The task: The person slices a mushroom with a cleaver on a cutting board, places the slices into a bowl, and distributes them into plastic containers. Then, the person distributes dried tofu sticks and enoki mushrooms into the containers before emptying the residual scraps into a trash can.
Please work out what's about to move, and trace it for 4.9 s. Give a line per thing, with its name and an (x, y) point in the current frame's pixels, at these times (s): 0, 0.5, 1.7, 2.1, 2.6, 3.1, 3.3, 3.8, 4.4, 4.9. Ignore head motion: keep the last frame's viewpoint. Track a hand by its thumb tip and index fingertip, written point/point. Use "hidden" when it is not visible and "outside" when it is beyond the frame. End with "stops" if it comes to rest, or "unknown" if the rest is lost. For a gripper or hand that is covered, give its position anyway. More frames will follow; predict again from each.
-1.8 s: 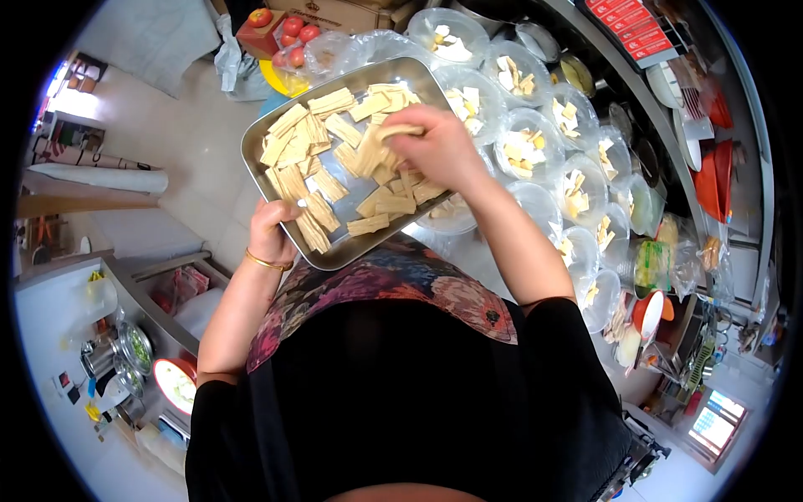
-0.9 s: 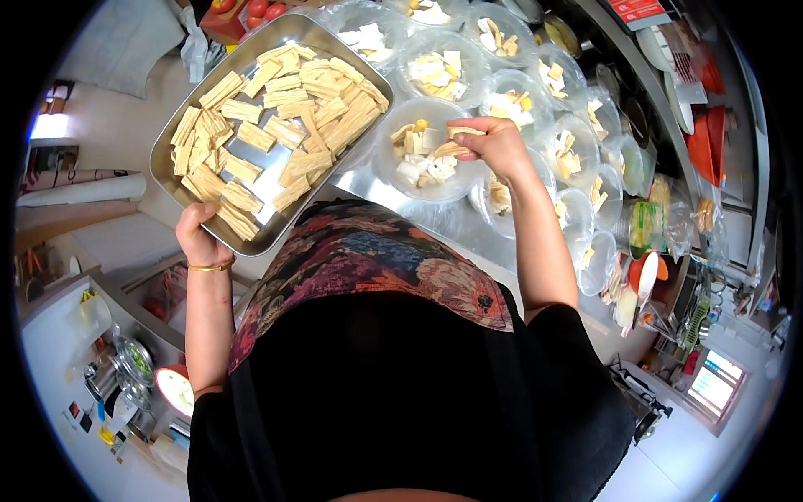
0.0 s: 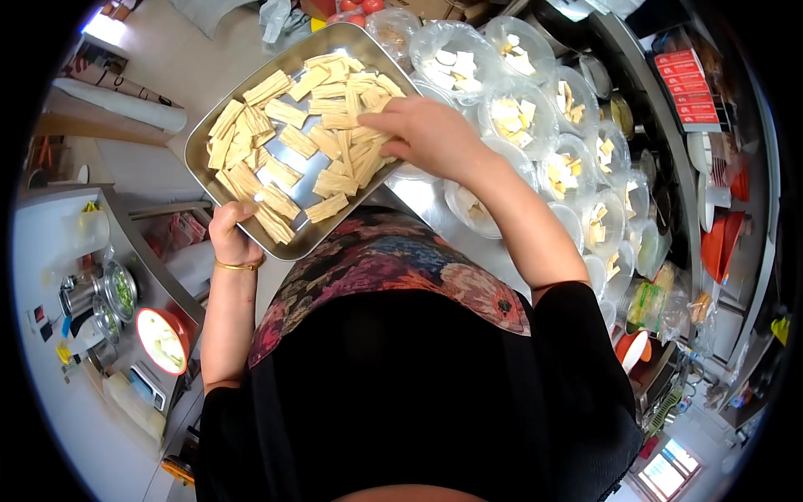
metal tray of dried tofu sticks: (301, 141) (294, 146) (306, 154) (300, 155) (341, 147) (372, 141) (366, 141) (359, 376) (615, 406) (668, 339)
handful of dried tofu sticks: (370, 129) (413, 152) hidden hidden hidden hidden hidden hidden hidden hidden
handful of dried tofu sticks: hidden hidden (338, 77) (338, 77) (371, 86) (522, 19) (519, 44) hidden hidden hidden
left hand: (242, 206)/(253, 166) (240, 215)/(250, 172) (250, 218)/(263, 170) (243, 223)/(258, 176) (277, 207)/(300, 145) (289, 201)/(310, 149) (277, 202)/(296, 153) (185, 323)/(261, 323) (535, 371)/(536, 372) (598, 386)/(595, 380)
right hand: (391, 147)/(372, 124) (433, 122)/(441, 88) (466, 48)/(463, 36) (473, 38)/(468, 25) (397, 90)/(390, 68) (496, 27)/(521, 1) (501, 68)/(525, 40) (452, 396)/(461, 373) (586, 430)/(585, 426) (651, 362)/(646, 357)

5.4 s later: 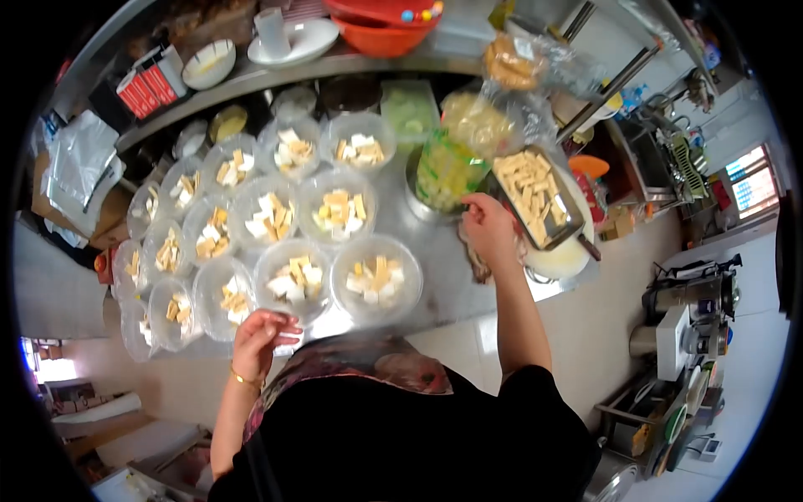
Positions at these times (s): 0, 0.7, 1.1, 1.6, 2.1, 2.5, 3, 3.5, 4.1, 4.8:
metal tray of dried tofu sticks: (536, 197) (536, 197) (533, 197) (594, 213) (549, 185) (554, 179) stops
clear plastic bag of bean sprouts: (487, 122) (487, 122) (487, 122) (487, 122) (487, 122) (480, 128) (504, 120) (584, 143) (509, 235) (470, 273)
large orange bowl with white interior: hidden hidden hidden (492, 148) (492, 148) (492, 148) (492, 148) (484, 140) (475, 132) (504, 220)
left hand: (272, 326)/(280, 321) (258, 328)/(267, 323) (294, 311)/(305, 307) (408, 282)/(415, 277) (529, 181)/(517, 144) (486, 117)/(472, 111) (517, 94)/(514, 93) (574, 121)/(569, 109) (520, 242)/(523, 229) (544, 288)/(549, 269)
right hand: (466, 217)/(465, 195) (460, 223)/(457, 236) (543, 236)/(534, 242) (604, 254)/(603, 254) (578, 215)/(576, 218) (579, 188)/(582, 179) (516, 121)/(514, 114) (606, 113)/(600, 95) (499, 137)/(492, 134) (548, 226)/(529, 213)

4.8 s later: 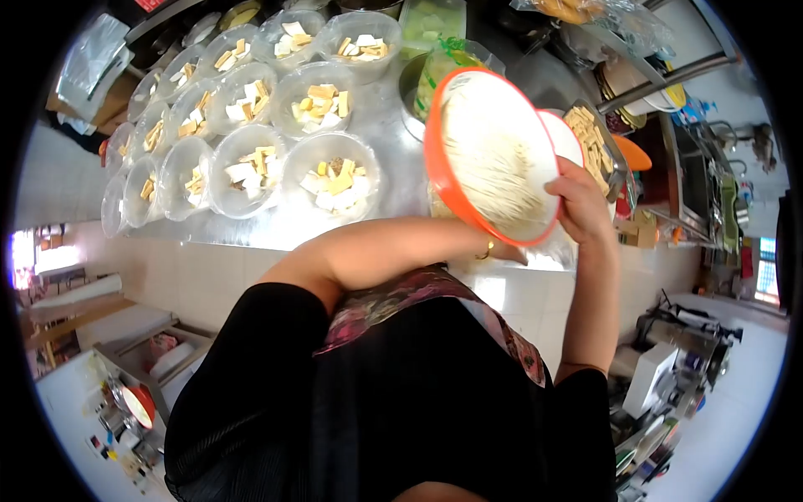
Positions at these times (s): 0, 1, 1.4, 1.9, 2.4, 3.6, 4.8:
clear plastic bag of bean sprouts: (452, 211) (455, 174) stops
large orange bowl with white interior: (493, 157) (460, 201) (431, 126) (414, 113) stops
steel bowl with green bag of quail eggs: (433, 88) (471, 88) (504, 80) stops
bunch of white enoki mushrooms: hidden hidden hidden (412, 121) (441, 86) (257, 177) (238, 164)
left hand: (527, 261)/(542, 242) (434, 81)/(439, 83) (445, 34)/(441, 43) (267, 153)/(279, 145) (297, 150)/(309, 143) (251, 152)/(257, 146) (239, 141)/(240, 140)
right hand: (550, 186)/(532, 160) (502, 236)/(495, 218) (480, 143)/(475, 131) (403, 144)/(405, 106) (433, 89)/(436, 80) (327, 168)/(340, 161) (366, 72)/(375, 74)

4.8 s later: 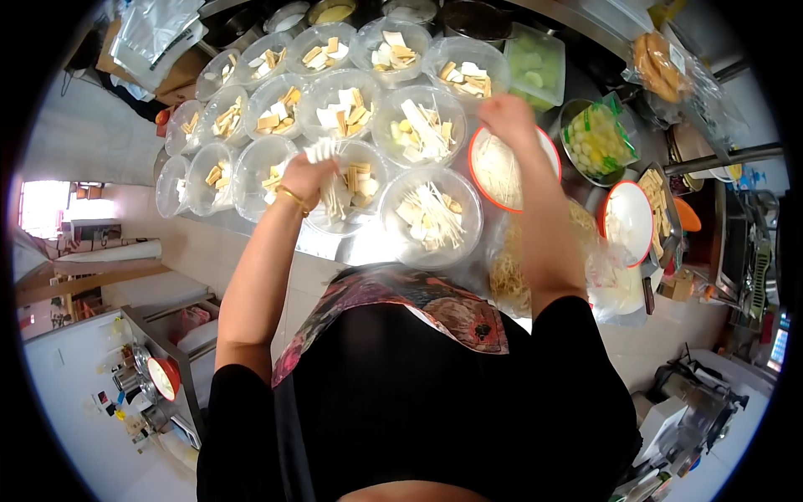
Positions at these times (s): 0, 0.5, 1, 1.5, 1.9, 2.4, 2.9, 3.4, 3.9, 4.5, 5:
bunch of white enoki mushrooms: (330, 178) (348, 190) stops
bunch of white enoki mushrooms: hidden (500, 159) (519, 132) (498, 142) (371, 104) (343, 124) (282, 139) (313, 145) (260, 175) (230, 186) (236, 170)
left hand: (337, 158)/(335, 154) (379, 165)/(374, 143) (547, 135)/(536, 123) (510, 128)/(507, 119) (375, 82)/(390, 83) (343, 106)/(342, 95) (275, 127)/(282, 122) (302, 139)/(304, 121) (247, 165)/(250, 153) (221, 185)/(222, 171) (227, 171)/(230, 159)
right hand: (478, 113)/(485, 114) (503, 168)/(513, 152) (515, 140)/(523, 129) (514, 138)/(515, 137) (481, 64)/(485, 73) (342, 125)/(353, 113) (389, 52)/(403, 54) (305, 145)/(319, 145) (275, 128)/(292, 127) (257, 175)/(270, 174) (224, 185)/(237, 172)

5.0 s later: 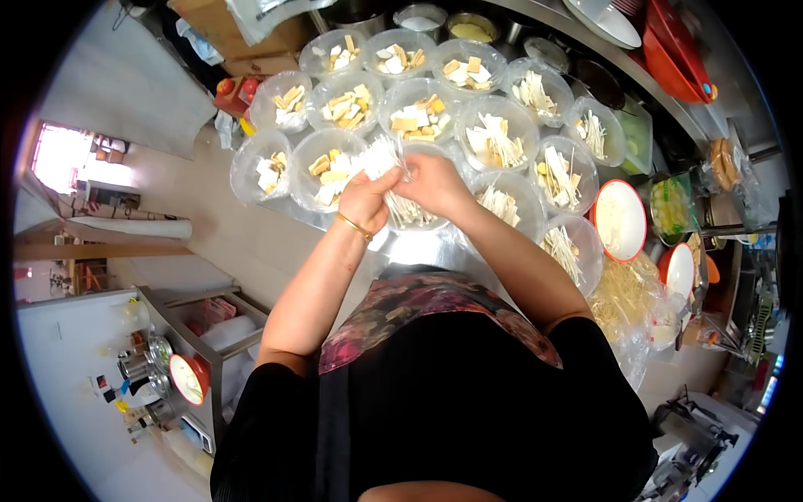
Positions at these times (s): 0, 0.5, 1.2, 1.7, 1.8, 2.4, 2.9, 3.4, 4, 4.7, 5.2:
bunch of white enoki mushrooms: (386, 169) (394, 114) (419, 114) stops
bunch of white enoki mushrooms: hidden hidden hidden (602, 214) (602, 212) (597, 155) (330, 157) (262, 144) (293, 128) (382, 43) (411, 62)
left hand: (393, 170)/(394, 156) (408, 101)/(408, 93) (431, 111)/(432, 100) (449, 145)/(455, 131) (454, 148)/(460, 133) (532, 186)/(530, 165) (332, 156)/(333, 143) (267, 140)/(275, 133) (298, 119)/(306, 114) (388, 36)/(396, 38) (412, 48)/(418, 40)
right hand: (394, 185)/(407, 174) (473, 111)/(471, 108) (516, 74)/(518, 71) (603, 222)/(611, 224) (605, 223)/(610, 224) (587, 188)/(581, 168) (338, 161)/(344, 156) (320, 144)/(337, 139) (315, 114)/(321, 116) (439, 117)/(441, 116) (422, 155)/(427, 123)

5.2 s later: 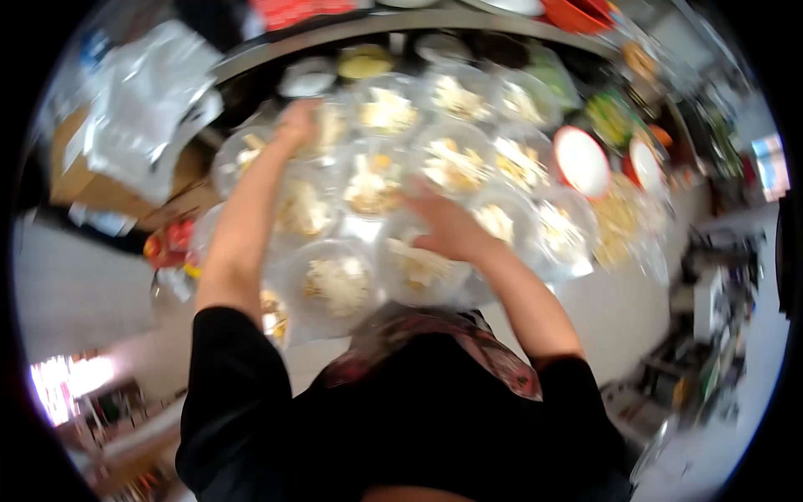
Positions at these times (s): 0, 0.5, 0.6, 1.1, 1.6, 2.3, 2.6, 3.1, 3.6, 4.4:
large orange bowl with white interior: (581, 162) (584, 164) (576, 161) (582, 159) (635, 230) (680, 164) (680, 146) (687, 147) (685, 144) (673, 211)
left hand: (320, 115)/(318, 102) (324, 175)/(328, 140) (347, 191)/(349, 158) (585, 241)/(587, 218) (661, 271)/(648, 250) (698, 172)/(689, 159) (693, 153)/(684, 138) (693, 153)/(694, 136) (692, 153)/(688, 136) (672, 245)/(661, 243)
right hand: (417, 232)/(403, 199) (602, 200)/(603, 195) (611, 188)/(615, 189) (632, 175)/(626, 174) (673, 226)/(675, 216) (697, 159)/(696, 155) (688, 151)/(685, 146) (683, 161)/(682, 158) (678, 170)/(676, 170) (695, 162)/(694, 156)

